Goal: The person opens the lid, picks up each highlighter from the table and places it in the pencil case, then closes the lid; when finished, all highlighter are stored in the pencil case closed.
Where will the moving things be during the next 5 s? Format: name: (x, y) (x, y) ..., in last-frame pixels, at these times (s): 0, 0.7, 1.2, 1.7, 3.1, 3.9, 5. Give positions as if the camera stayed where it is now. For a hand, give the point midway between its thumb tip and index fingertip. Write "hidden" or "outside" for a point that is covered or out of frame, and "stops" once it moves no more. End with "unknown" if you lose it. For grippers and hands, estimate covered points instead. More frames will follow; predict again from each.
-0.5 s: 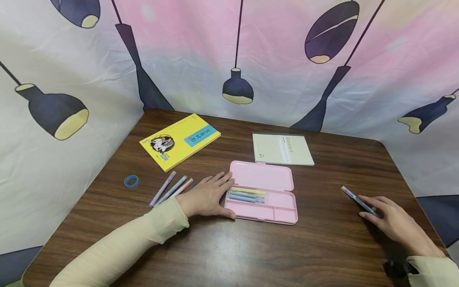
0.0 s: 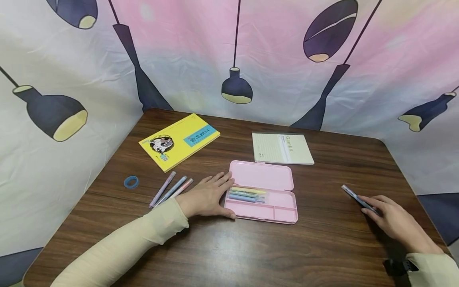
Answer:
blue highlighter: (361, 201) (360, 201) (361, 202) (359, 200) (261, 186) (247, 191) (248, 190)
right hand: (356, 205) (359, 205) (360, 207) (359, 205) (259, 190) (247, 194) (248, 195)

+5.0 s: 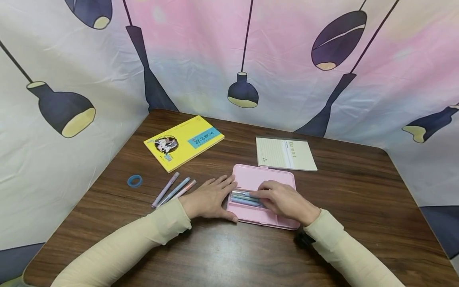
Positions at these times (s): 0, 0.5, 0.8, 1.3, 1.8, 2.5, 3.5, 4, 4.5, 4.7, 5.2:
right hand: (250, 198) (259, 202) (270, 209) (278, 208) (279, 208) unknown

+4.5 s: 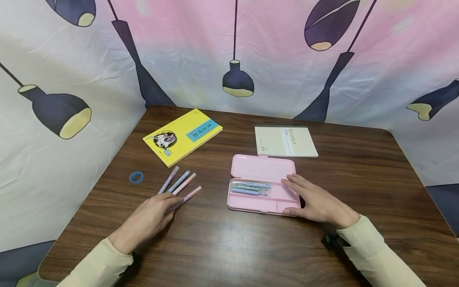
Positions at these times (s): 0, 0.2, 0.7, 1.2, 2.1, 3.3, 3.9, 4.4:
pink highlighter: (184, 199) (184, 199) (186, 195) (217, 185) (258, 188) (255, 190) stops
left hand: (172, 206) (172, 206) (174, 201) (202, 191) (245, 190) (242, 192) (241, 192) (228, 185)

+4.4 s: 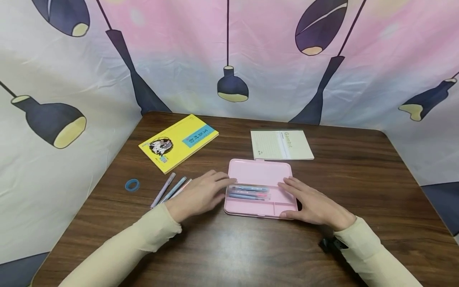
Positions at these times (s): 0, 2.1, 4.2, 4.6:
orange and white highlighter: (178, 192) (181, 196) (181, 196) (188, 194)
left hand: (224, 190) (168, 202) (167, 203) (174, 201)

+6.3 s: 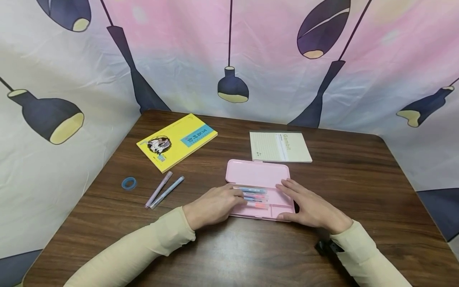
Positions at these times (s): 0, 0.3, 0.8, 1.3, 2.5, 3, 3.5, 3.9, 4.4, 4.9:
left hand: (235, 206) (235, 208) (235, 208) (234, 208) (208, 192) (177, 188) (162, 193) (158, 195) (157, 197) (157, 199)

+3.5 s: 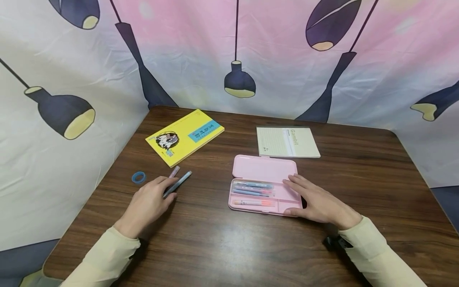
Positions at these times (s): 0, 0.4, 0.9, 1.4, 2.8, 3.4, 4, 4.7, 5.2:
blue highlighter: (176, 185) (176, 186) (177, 186) (178, 187) (184, 181) (224, 185) (252, 201) (254, 206) (254, 205)
left hand: (170, 188) (167, 190) (165, 192) (165, 194) (171, 188) (210, 191) (238, 205) stops

